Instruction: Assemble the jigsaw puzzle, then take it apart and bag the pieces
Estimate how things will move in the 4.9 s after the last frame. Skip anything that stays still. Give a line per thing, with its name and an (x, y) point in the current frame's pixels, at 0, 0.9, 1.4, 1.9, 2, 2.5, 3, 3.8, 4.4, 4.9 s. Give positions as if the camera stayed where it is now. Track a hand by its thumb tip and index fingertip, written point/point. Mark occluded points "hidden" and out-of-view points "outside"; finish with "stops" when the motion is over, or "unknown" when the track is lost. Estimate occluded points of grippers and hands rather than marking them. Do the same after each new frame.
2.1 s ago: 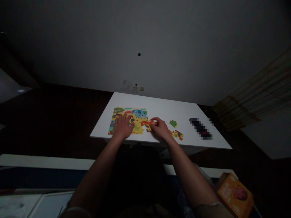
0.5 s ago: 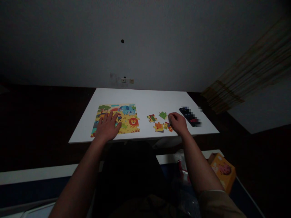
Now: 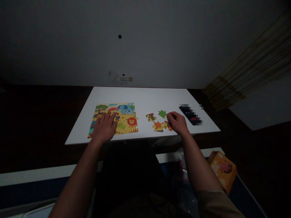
orange lion body puzzle piece: (158, 127) (157, 125) (157, 126) (155, 127) (152, 127) (141, 125) stops
yellow patterned puzzle piece: (168, 126) (168, 126) (168, 126) (168, 126) (168, 126) (168, 126) (168, 126) (169, 126) (169, 128) (153, 124)
right hand: (170, 115)/(168, 115) (159, 130)/(158, 123) (159, 130)/(157, 122) (157, 132)/(155, 124) (155, 131)/(152, 124) (141, 127)/(137, 123) (140, 128)/(137, 124) (171, 131)/(170, 122) (171, 131)/(170, 125) (154, 123)/(155, 120)

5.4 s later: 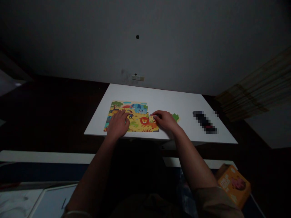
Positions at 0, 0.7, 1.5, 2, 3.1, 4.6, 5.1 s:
brown and green puzzle piece: hidden hidden hidden (162, 116) (166, 116) (151, 111) (151, 111)
right hand: (155, 117)/(152, 116) (157, 115)/(156, 113) (156, 117)/(153, 115) (165, 116)/(159, 112) (165, 117)/(165, 114) (178, 109)/(175, 105) (175, 121)/(176, 117)

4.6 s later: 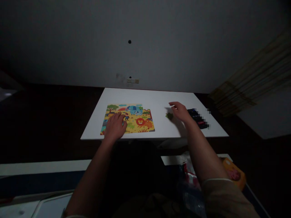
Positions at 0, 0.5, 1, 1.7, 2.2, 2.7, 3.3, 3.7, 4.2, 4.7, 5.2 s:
green puzzle piece: (169, 115) (170, 117) (165, 115) (146, 107) (144, 107) (150, 107) (157, 107) stops
left hand: (125, 121)/(126, 116) (126, 121)/(126, 117) (126, 122)/(126, 117) (125, 121)/(125, 117) (125, 121)/(126, 116) (127, 122)/(127, 115) (142, 122)/(138, 113) stops
right hand: (172, 108)/(168, 104) (170, 120)/(170, 117) (167, 116)/(164, 109) (148, 104)/(148, 104) (146, 107)/(143, 106) (141, 115)/(140, 107) (165, 133)/(157, 127) unknown

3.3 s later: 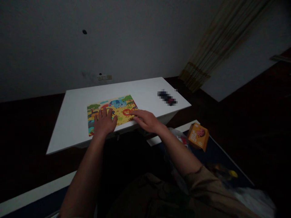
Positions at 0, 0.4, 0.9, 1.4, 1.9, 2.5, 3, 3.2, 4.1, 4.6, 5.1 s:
animal jigsaw puzzle: (113, 112) (113, 112) (113, 112) (113, 112) (113, 112) (113, 112) (113, 112) (113, 112) (115, 115) (129, 111) (131, 110)
clear plastic bag: hidden (186, 167) (186, 167) (186, 167) (186, 170) (198, 170) (112, 115) (88, 119) (61, 113) (74, 105) (75, 108)
left hand: (116, 116)/(111, 109) (117, 116)/(113, 109) (117, 117)/(112, 109) (117, 116)/(113, 109) (117, 116)/(113, 109) (116, 117)/(112, 110) (84, 118)/(96, 111) (76, 125)/(75, 118) (68, 116)/(68, 110) (81, 109)/(81, 105) (100, 119)/(94, 108)

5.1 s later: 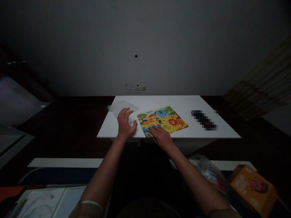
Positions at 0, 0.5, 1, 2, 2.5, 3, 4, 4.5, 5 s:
clear plastic bag: (124, 108) (124, 108) (122, 108) (130, 107) (126, 105) (127, 107) (130, 109) (129, 111) (129, 111)
teal corner puzzle piece: hidden (154, 125) (156, 119) (131, 104) (122, 96) (126, 107) stops
left hand: (136, 121)/(134, 112) (150, 132)/(151, 121) (135, 117)/(136, 107) (125, 102)/(128, 97) (120, 97)/(122, 96) (115, 97)/(119, 95) (129, 106)/(131, 98) (152, 140)/(155, 127) (152, 134)/(151, 121)
right hand: (153, 135)/(146, 131) (157, 127)/(152, 123) (160, 123)/(155, 116) (134, 105)/(136, 104) (131, 97)/(128, 93) (138, 108)/(136, 108) (160, 137)/(155, 129) (154, 138)/(149, 131) (160, 131)/(155, 127)

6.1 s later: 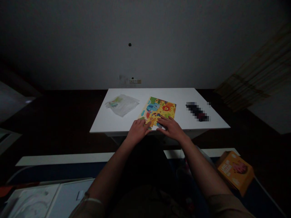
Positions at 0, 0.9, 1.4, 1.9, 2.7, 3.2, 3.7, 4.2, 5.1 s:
small stack of puzzle pieces: hidden hidden hidden hidden (155, 126) (154, 120) (165, 118) (157, 121) (155, 122)
left hand: (151, 130)/(151, 122) (145, 132)/(148, 124) (146, 125)/(149, 118) (153, 131)/(153, 122) (148, 126)/(152, 122) (150, 121)/(153, 119) (147, 119)/(150, 115) (151, 130)/(151, 121) (150, 125)/(152, 121)
right hand: (159, 129)/(156, 122) (160, 128)/(156, 119) (160, 131)/(157, 125) (165, 125)/(160, 121) (159, 130)/(151, 124) (157, 124)/(154, 118) (164, 119)/(163, 114) (159, 125)/(153, 120) (163, 121)/(158, 116)

